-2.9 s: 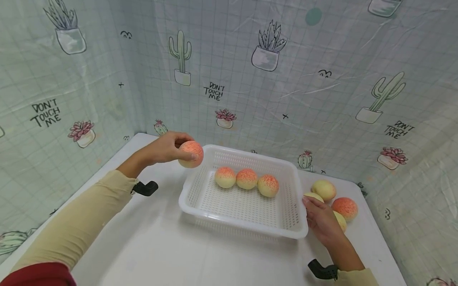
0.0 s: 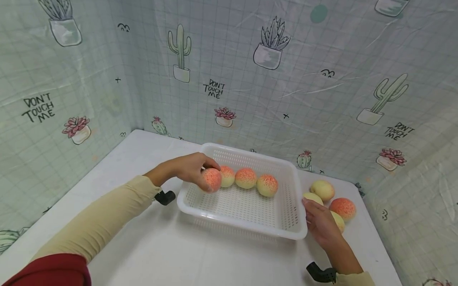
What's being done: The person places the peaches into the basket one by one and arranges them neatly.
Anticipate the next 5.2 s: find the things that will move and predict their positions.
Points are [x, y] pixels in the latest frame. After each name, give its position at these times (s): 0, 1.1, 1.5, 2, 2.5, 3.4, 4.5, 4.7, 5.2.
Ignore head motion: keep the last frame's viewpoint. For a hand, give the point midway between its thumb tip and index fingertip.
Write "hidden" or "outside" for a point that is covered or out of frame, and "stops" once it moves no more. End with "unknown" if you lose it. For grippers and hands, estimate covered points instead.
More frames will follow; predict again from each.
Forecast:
yellow and pink peach: [210, 180] [214, 184] [214, 184] [214, 185] [212, 186] [212, 186] [216, 190] [213, 188] [213, 189]
left hand: [215, 182] [218, 187] [218, 188] [218, 189] [215, 189] [214, 188] [218, 192] [215, 189] [216, 187]

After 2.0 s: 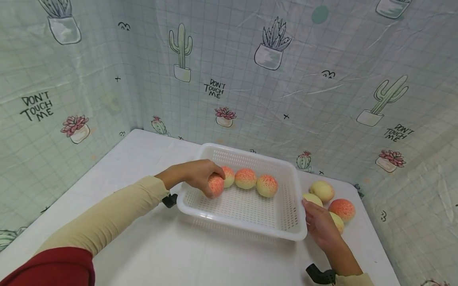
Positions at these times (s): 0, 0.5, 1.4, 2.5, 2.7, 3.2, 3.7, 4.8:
left hand: [218, 189] [215, 190] [214, 188] [218, 192] [215, 190] [216, 187] [216, 177] [192, 163]

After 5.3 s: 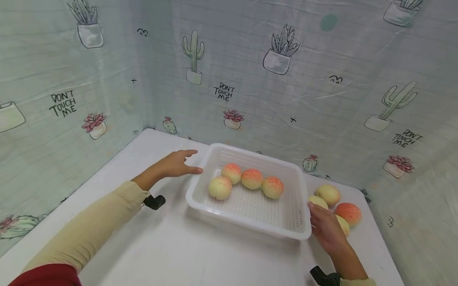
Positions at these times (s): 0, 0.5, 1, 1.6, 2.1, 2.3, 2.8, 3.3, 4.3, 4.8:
yellow and pink peach: [342, 226] [342, 226] [342, 226] [342, 226] [342, 226] [342, 226] [342, 226] [337, 224] [342, 221] [339, 215]
left hand: [198, 161] [201, 168] stops
right hand: [306, 201] [311, 200] [324, 198] [344, 202] [351, 212] [351, 217] [344, 224] [337, 225] [343, 222] [338, 216]

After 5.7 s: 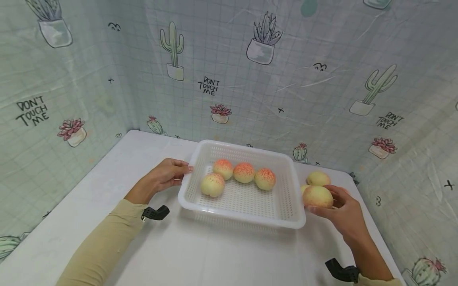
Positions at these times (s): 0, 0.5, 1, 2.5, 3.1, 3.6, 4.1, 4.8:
yellow and pink peach: [318, 199] [311, 195] [302, 191] [270, 178] [258, 178] [251, 178] [245, 179] [242, 183]
right hand: [315, 195] [308, 193] [298, 188] [266, 181] [254, 180] [247, 180] [241, 181] [237, 184]

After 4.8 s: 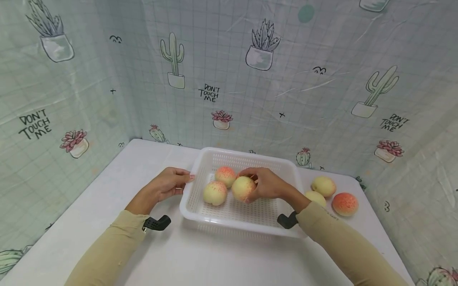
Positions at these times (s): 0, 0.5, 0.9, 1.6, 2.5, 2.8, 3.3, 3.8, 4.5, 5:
yellow and pink peach: [244, 189] [242, 192] [240, 193] [236, 196] [239, 196] stops
pale yellow peach: [316, 200] [316, 200] [316, 200] [316, 200] [316, 200] [316, 200] [316, 200] [316, 200] [325, 202] [325, 199]
right hand: [239, 191] [238, 193] [237, 194] [234, 196] [242, 190] [252, 184] [290, 177] [321, 189] [314, 198] [314, 197]

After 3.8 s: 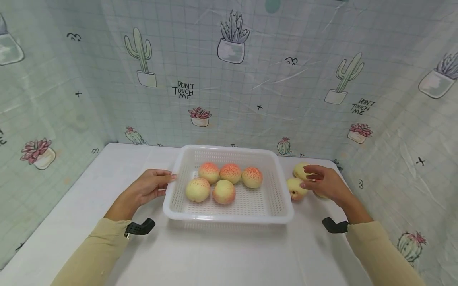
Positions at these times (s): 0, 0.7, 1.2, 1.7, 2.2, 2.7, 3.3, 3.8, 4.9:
pale yellow peach: [296, 188] [297, 189] [297, 187] [300, 185] [302, 181] [300, 179] [290, 178] [277, 176] [255, 175]
right hand: [300, 177] [295, 186] [295, 185] [298, 183] [300, 178] [299, 176] [287, 176] [275, 175] [254, 176]

